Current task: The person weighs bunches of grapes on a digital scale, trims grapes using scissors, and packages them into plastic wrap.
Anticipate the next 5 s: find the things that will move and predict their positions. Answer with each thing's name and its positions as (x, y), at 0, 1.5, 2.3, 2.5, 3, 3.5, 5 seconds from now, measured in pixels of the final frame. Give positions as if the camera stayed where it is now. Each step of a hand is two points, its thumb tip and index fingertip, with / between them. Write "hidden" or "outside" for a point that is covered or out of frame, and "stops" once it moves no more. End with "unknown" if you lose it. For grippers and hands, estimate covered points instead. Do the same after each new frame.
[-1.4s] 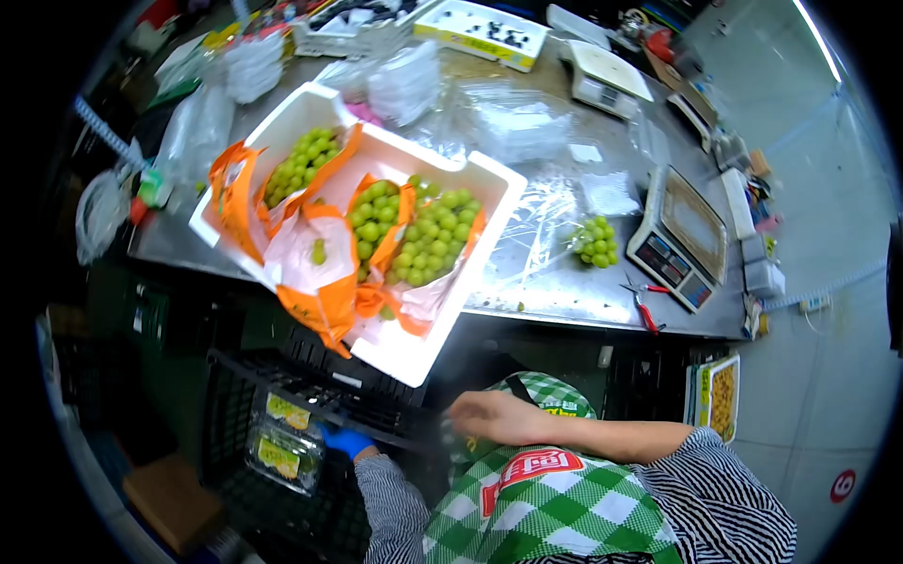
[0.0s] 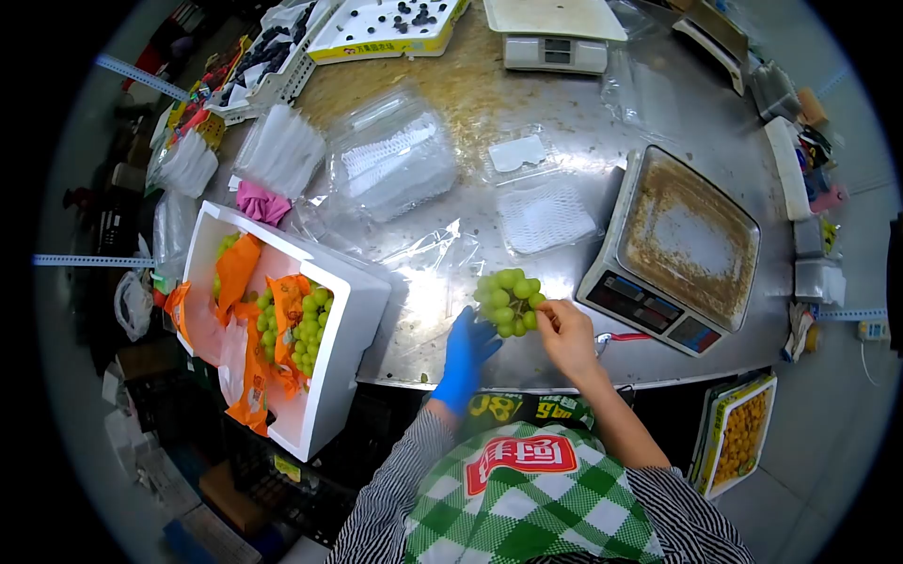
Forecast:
bunch of green grapes: (511, 302) (590, 326) (582, 265) (606, 255) (694, 228) (691, 245) (691, 245)
red-handled scissors: (610, 340) (610, 340) (610, 340) (610, 340) (610, 340) (610, 340) (667, 385)
left hand: (465, 309)/(479, 313) (612, 224)/(641, 229) (561, 233)/(592, 231) (580, 222)/(607, 217) (673, 175)/(684, 197) (673, 182)/(667, 201) (672, 388)/(671, 367)
right hand: (539, 316)/(539, 309) (614, 293)/(582, 295) (658, 319)/(627, 300) (676, 293)/(654, 263) (734, 229)/(711, 215) (736, 249)/(734, 240) (666, 423)/(679, 390)

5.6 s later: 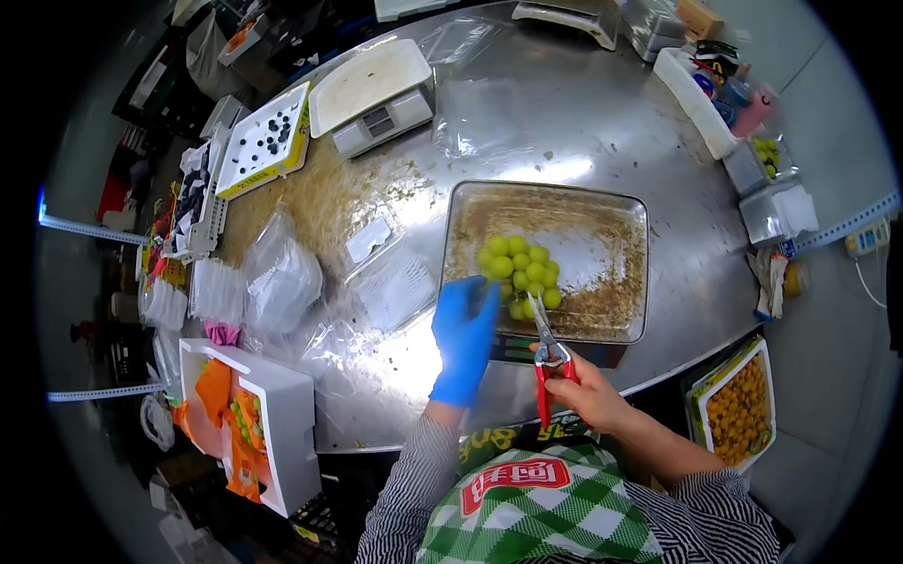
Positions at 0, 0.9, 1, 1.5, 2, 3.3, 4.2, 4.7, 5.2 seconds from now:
bunch of green grapes: (518, 274) (518, 274) (518, 274) (522, 276) (522, 276) (468, 304) (397, 385) (399, 386) (391, 395)
red-handled scissors: (550, 355) (547, 350) (547, 349) (539, 351) (543, 348) (516, 334) (486, 388) (455, 373) (439, 371)
left hand: (492, 292)/(482, 284) (502, 294)/(499, 285) (502, 294)/(499, 284) (507, 300)/(502, 290) (505, 293)/(502, 287) (412, 297)/(456, 277) (344, 363)/(372, 357) (354, 375)/(379, 361) (342, 381)/(368, 369)
right hand: (547, 385)/(534, 351) (543, 366)/(535, 355) (544, 368)/(535, 356) (532, 358)/(521, 353) (529, 356)/(516, 358) (494, 354)/(493, 289) (416, 444)/(427, 405) (392, 419)/(394, 390) (382, 424)/(389, 389)

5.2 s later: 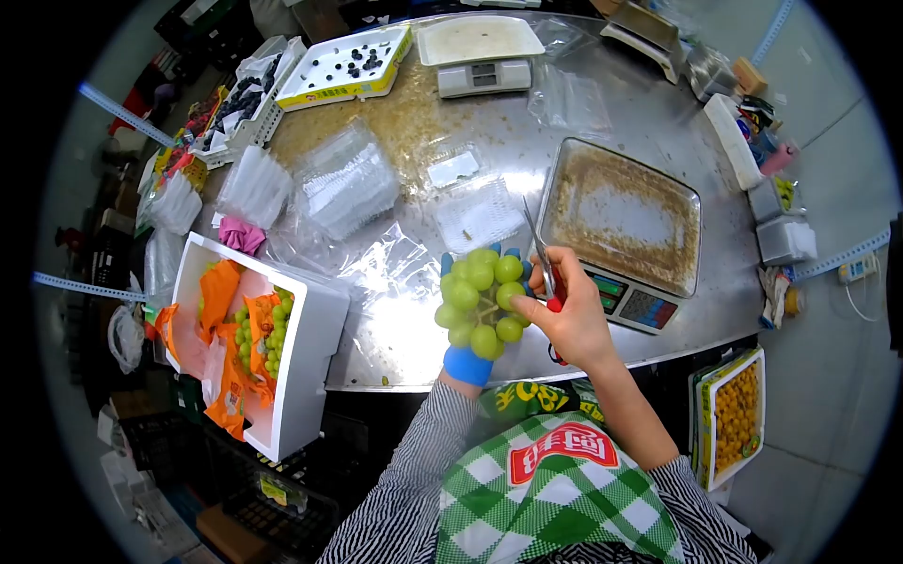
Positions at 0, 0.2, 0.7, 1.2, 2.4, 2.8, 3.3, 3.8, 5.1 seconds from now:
bunch of green grapes: (484, 302) (480, 304) (499, 272) (578, 226) (588, 229) (611, 221) (613, 220) (616, 218) (628, 210)
red-handled scissors: (547, 279) (561, 287) (596, 282) (666, 257) (668, 279) (675, 258) (691, 253) (669, 196) (741, 277)
left hand: (451, 266)/(491, 254) (441, 264)/(485, 256) (478, 239)/(505, 232) (543, 180)/(586, 186) (565, 176)/(611, 183) (599, 168)/(634, 183) (602, 171)/(632, 186) (606, 170)/(635, 181) (623, 168)/(601, 167)
right hand: (518, 301)/(539, 261) (532, 306)/(544, 269) (569, 303)/(579, 272) (646, 264)/(648, 242) (667, 288)/(650, 299) (673, 266)/(662, 276) (688, 264)/(680, 265) (660, 209)/(663, 175) (726, 283)/(728, 264)

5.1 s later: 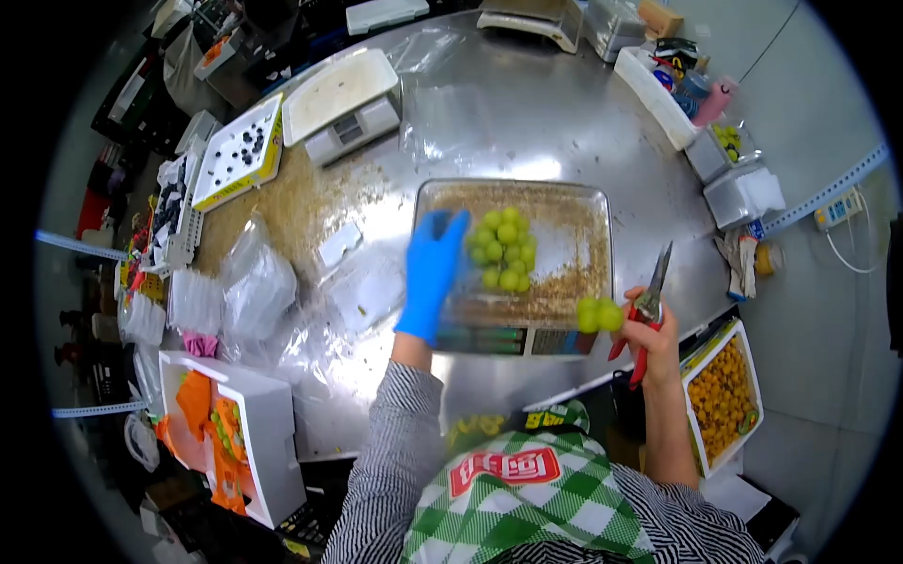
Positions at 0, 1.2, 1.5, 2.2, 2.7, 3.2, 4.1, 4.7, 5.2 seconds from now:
red-handled scissors: (648, 310) (509, 403) (485, 398) (428, 421) (418, 416) (408, 418) (416, 426) (410, 399) (411, 398)
small sprig of green grapes: (598, 314) (479, 392) (445, 375) (383, 379) (373, 376) (374, 382) (372, 368) stops
left hand: (464, 217)/(450, 217) (459, 406)/(473, 373) (417, 377)/(443, 369) (365, 388)/(378, 376) (361, 387)/(368, 375) (357, 389)/(368, 374) (363, 377)/(360, 360) (328, 423)/(326, 406) (217, 455)/(211, 447)
right hand: (624, 325)/(629, 295) (495, 407)/(497, 388) (476, 405)/(471, 385) (427, 441)/(433, 418) (414, 430)/(426, 414) (407, 433)/(418, 419) (418, 439)/(427, 424) (420, 408)/(425, 376) (421, 407)/(427, 375)

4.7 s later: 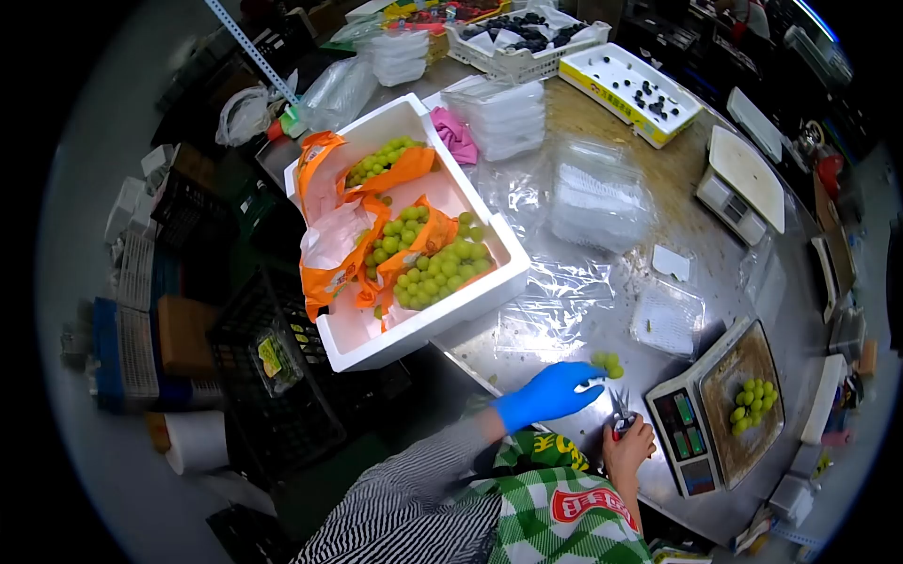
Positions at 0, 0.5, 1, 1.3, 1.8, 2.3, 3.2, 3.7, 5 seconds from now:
clear clamshell box with foam net: (667, 300) (667, 300) (667, 300) (667, 300) (667, 300) (667, 300) (667, 300) (685, 294) (618, 284)
empty orange paper fruit bag: (336, 257) (336, 257) (321, 267) (312, 273) (327, 235) (332, 248) stops
left hand: (596, 389)/(601, 371) (387, 251)/(386, 234) (378, 241)/(375, 234) (349, 262)/(333, 228) (346, 256)/(334, 215) (473, 281)/(481, 261) (581, 400)/(594, 385) (547, 362)/(555, 344) (551, 282)/(579, 271)
right hand: (608, 430)/(639, 416) (604, 428)/(639, 417) (604, 428)/(641, 416) (604, 427)/(639, 416) (606, 427)/(640, 416) (617, 427)/(647, 419) (668, 351)/(684, 338) (676, 333)/(676, 320) (711, 395)/(664, 315)

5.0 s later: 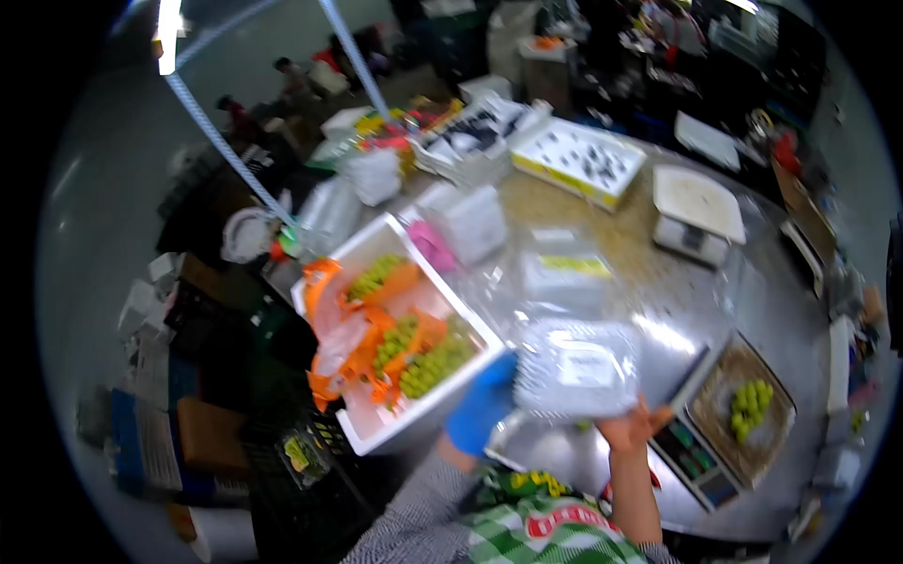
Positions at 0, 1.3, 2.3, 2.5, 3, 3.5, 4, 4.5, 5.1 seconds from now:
clear clamshell box with foam net: (573, 345) (631, 350) (578, 380) (573, 386) (565, 395) (567, 399) (691, 263) (665, 296) (687, 288)
left hand: (508, 357)/(532, 344) (554, 324)/(575, 323) (527, 333)/(549, 333) (521, 341)/(542, 338) (509, 356)/(533, 350) (509, 363)/(530, 356) (544, 399)/(559, 392) (570, 436)/(575, 431) (623, 410)/(622, 414)
right hand: (664, 411)/(611, 360) (563, 410)/(568, 372) (616, 363)/(628, 342) (610, 370)/(623, 345) (601, 384)/(615, 356) (604, 395)/(613, 361) (683, 310)/(705, 288) (657, 339)/(650, 325) (761, 324)/(764, 321)

